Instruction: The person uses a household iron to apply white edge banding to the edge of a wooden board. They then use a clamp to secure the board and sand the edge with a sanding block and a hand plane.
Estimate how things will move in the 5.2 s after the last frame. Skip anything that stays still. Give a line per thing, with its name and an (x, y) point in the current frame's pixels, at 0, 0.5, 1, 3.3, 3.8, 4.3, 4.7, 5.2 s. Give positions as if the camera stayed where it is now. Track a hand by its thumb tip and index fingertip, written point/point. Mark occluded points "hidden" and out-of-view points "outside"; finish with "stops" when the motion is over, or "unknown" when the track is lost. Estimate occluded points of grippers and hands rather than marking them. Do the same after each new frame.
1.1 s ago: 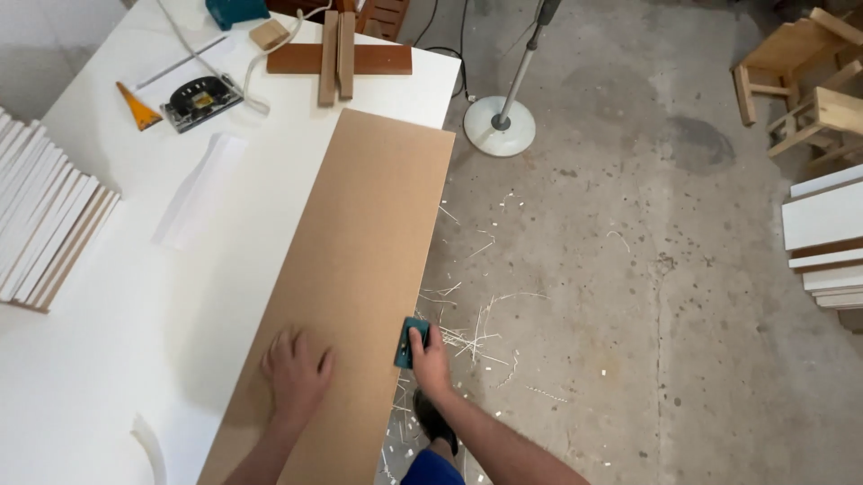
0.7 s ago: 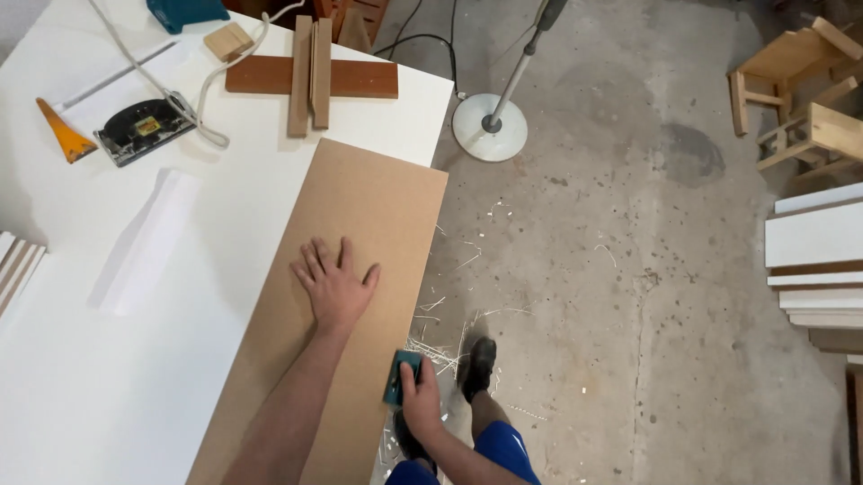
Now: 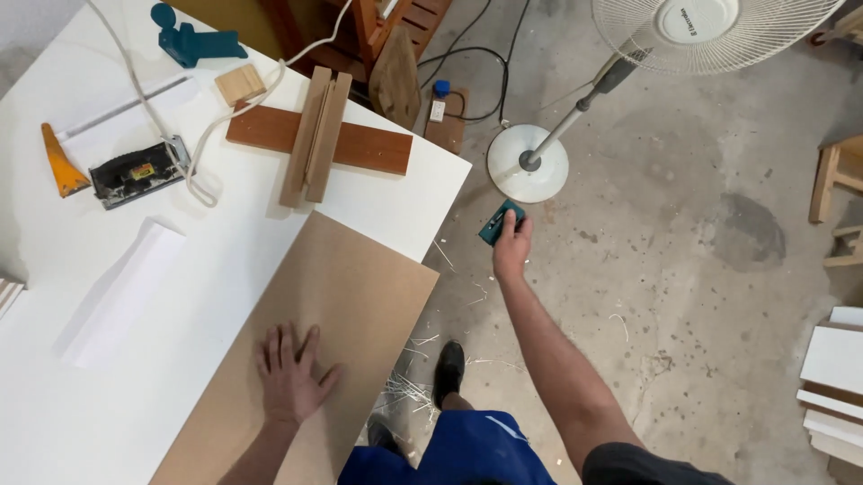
small teal edge trimmer: (500, 222) (525, 283) (508, 354) (412, 199) (412, 199) (412, 199) (412, 199) hidden
black-handled sanding block: (140, 172) (140, 172) (140, 172) (63, 104) (188, 205) (469, 479) outside outside
left hand: (339, 368)/(314, 329) (350, 343)/(344, 335) (500, 370)/(491, 363) unknown
right hand: (510, 215)/(506, 220) (540, 283)/(534, 260) (515, 359)/(512, 324) (98, 121)/(73, 103) (212, 215)/(206, 176) (487, 459)/(472, 461) outside outside

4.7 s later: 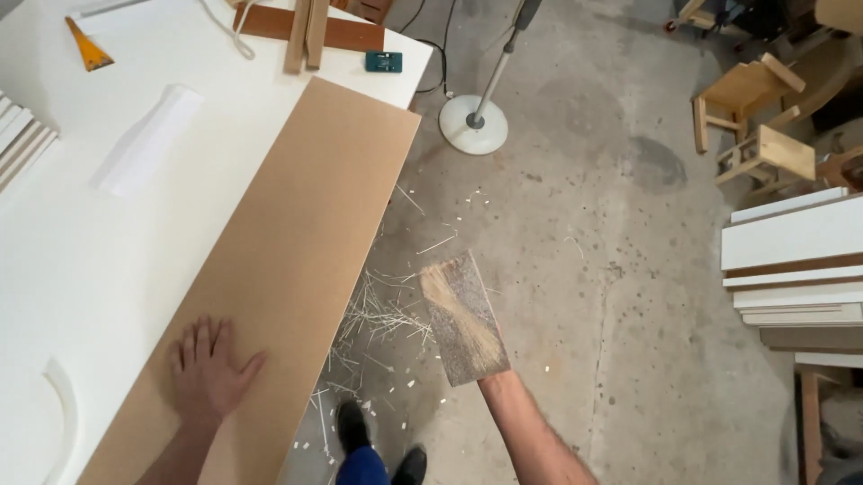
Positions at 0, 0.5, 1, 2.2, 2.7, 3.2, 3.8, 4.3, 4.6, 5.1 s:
black-handled sanding block: (464, 319) (346, 470) outside (285, 454) (290, 443) (308, 390) (338, 309) (339, 303) (336, 326) (350, 282)
left hand: (263, 356)/(223, 320) (258, 373)/(227, 335) (258, 395)/(238, 343) (259, 399)/(239, 345) (260, 398)/(239, 347) (259, 394)/(241, 348) (253, 395)/(244, 350) (253, 396)/(247, 349) (254, 396)/(248, 349) (252, 403)/(247, 355)
right hand: (488, 319)/(476, 318) (366, 451)/(364, 444) outside (301, 430)/(317, 427) (303, 422)/(320, 427) (323, 364)/(340, 368) (352, 289)/(360, 289) (350, 286)/(361, 287) (346, 313)/(358, 320) (358, 268)/(371, 276)

